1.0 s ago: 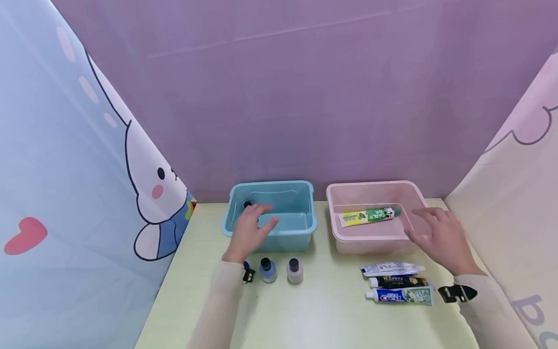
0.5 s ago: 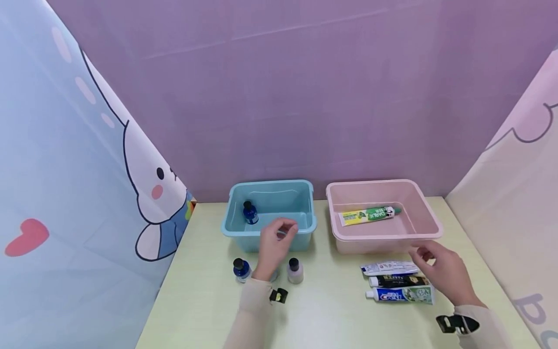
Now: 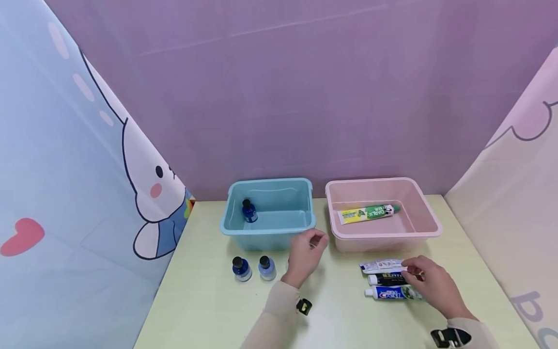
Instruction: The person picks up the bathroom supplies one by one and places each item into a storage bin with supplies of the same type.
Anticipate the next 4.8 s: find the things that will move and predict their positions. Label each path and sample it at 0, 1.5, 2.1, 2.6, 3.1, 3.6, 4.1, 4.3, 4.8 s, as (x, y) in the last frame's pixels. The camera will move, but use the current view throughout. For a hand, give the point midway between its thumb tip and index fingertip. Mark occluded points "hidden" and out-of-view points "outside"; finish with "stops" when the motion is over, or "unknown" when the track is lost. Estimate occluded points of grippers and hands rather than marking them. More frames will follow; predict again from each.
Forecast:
blue Crest toothpaste tube: (398, 293) (397, 294) (399, 292) (401, 291) (403, 281) (410, 272) (412, 260) (410, 254) (408, 247)
left hand: (326, 237) (335, 228) stops
right hand: (401, 271) (394, 296) (395, 294) (397, 294) (402, 284) (409, 274) (410, 262) (410, 257) (408, 248)

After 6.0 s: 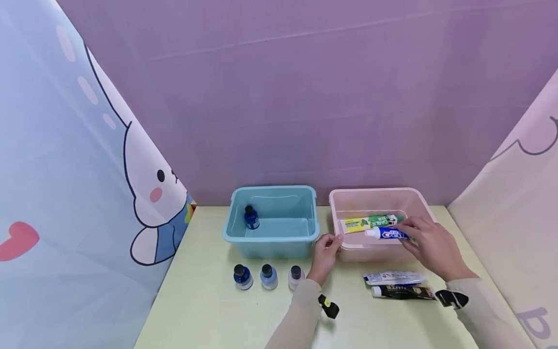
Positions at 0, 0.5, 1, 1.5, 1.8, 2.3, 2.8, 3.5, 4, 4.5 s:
blue Crest toothpaste tube: (398, 234) (395, 224) (395, 222) (392, 219) (390, 218) (387, 218) (383, 219) (381, 220) (377, 218) (373, 216)
right hand: (396, 236) (393, 227) (393, 223) (389, 222) (386, 221) (384, 222) (380, 223) (379, 224) (377, 221) (373, 221)

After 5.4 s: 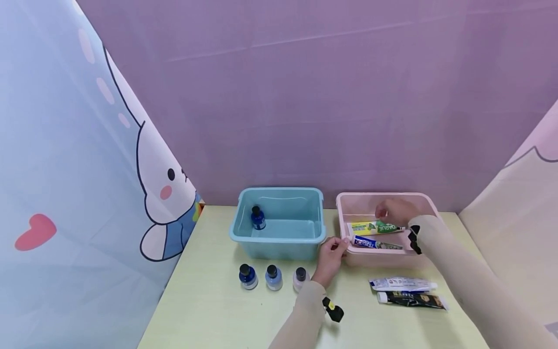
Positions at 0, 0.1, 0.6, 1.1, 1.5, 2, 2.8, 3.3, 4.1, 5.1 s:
right hand: (378, 222) (378, 222) (380, 222) (394, 225) (413, 239) (424, 263) (405, 283) stops

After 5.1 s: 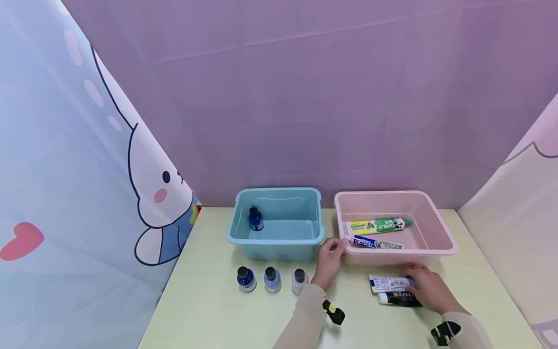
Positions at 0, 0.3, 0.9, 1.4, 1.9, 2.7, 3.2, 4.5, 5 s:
white toothpaste tube: (401, 284) (401, 285) (401, 284) (401, 281) (403, 280) (406, 274) (407, 272) (408, 266) (409, 261)
right hand: (401, 284) (402, 285) (401, 286) (402, 283) (404, 279) (408, 274) (410, 274) (413, 266) (415, 262)

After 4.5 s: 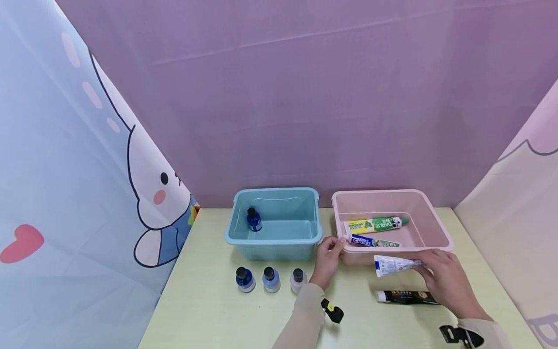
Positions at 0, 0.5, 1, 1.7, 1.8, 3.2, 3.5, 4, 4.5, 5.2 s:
white toothpaste tube: (405, 264) (405, 259) (405, 254) (403, 247) (403, 245) (400, 233) (398, 228) (396, 225) (394, 221) (390, 214)
right hand: (410, 263) (411, 260) (412, 254) (411, 248) (411, 246) (406, 232) (405, 228) (403, 224) (401, 218) (396, 214)

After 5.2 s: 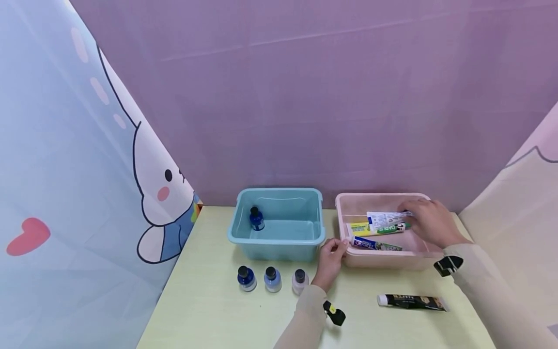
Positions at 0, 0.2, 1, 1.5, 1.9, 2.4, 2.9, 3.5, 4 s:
white toothpaste tube: (394, 217) (393, 216) (390, 217) (387, 217) (385, 219) (383, 220) (380, 222) (381, 237) (381, 237)
right hand: (400, 217) (399, 216) (395, 215) (392, 215) (392, 218) (389, 219) (386, 220) (390, 217) (383, 216)

